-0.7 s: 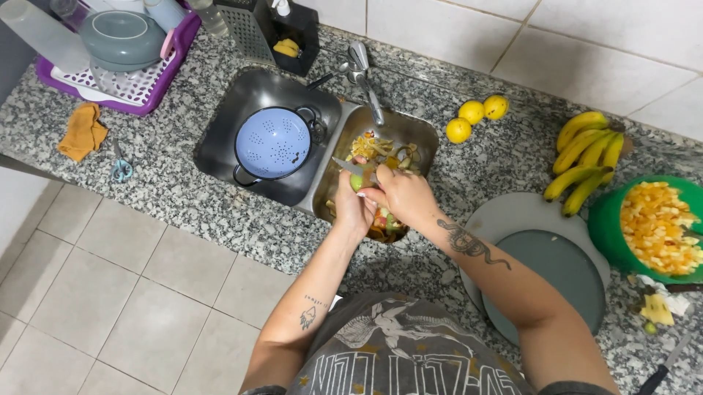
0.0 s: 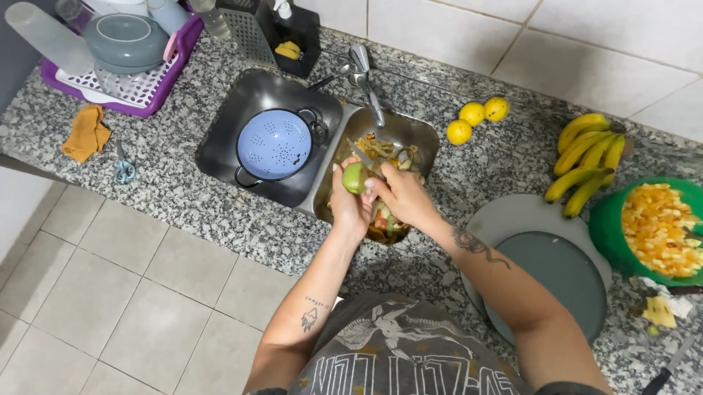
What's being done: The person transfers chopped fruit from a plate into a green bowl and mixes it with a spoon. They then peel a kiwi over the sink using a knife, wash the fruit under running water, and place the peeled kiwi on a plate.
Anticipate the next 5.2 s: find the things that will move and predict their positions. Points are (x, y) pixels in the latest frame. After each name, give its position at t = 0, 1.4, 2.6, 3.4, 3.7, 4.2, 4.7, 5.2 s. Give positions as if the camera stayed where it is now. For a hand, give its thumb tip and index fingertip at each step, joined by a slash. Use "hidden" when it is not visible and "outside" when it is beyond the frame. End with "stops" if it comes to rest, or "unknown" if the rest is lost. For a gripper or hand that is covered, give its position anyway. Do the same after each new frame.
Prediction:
green peeled kiwi: (355, 177) (353, 174) (362, 176) (383, 140) (369, 139) (380, 161) (384, 128) (367, 164)
yellow-handled knife: (365, 158) (375, 176) (356, 54) (405, 94) (396, 111) (382, 139) (425, 153) (417, 172)
chrome faucet handle: (358, 57) (358, 57) (360, 42) (363, 46) stops
left hand: (337, 166)/(356, 164) (335, 169)/(354, 164) (368, 165)/(362, 157) (394, 130)/(393, 128) (384, 140)/(376, 129) (390, 141)/(382, 145) (400, 136)/(388, 117) (352, 94)/(373, 53)
right hand: (367, 181)/(383, 183) (381, 158)/(382, 183) (366, 71)/(365, 46) (401, 107)/(405, 102) (379, 159)/(379, 158) (396, 151)/(394, 139) (439, 167)/(438, 159) (429, 190)/(425, 179)

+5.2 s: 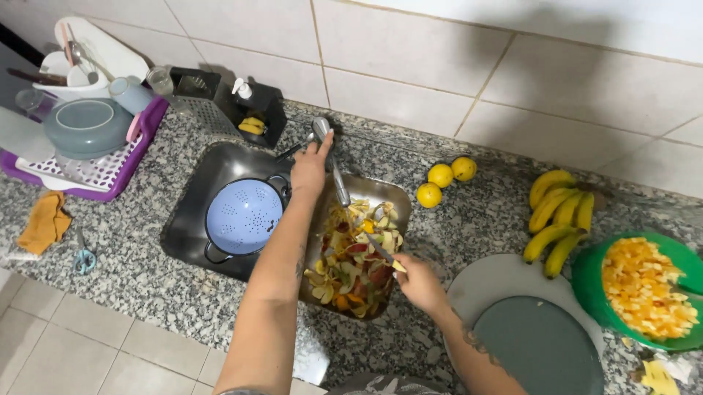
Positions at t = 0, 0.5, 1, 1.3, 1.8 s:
green peeled kiwi: (334, 241) (325, 270) (519, 360) (557, 370) (561, 367)
yellow-handled knife: (383, 252) (416, 326) (594, 374) outside (651, 194)
chrome faucet handle: (321, 128) (325, 144) (325, 144) (325, 144) hidden
left hand: (312, 173)/(330, 133) (335, 278)/(326, 262) (522, 373)/(531, 356) (569, 387)/(567, 356) outside
right hand: (397, 273)/(393, 259) (427, 339)/(424, 334) outside outside (662, 227)/(665, 211)

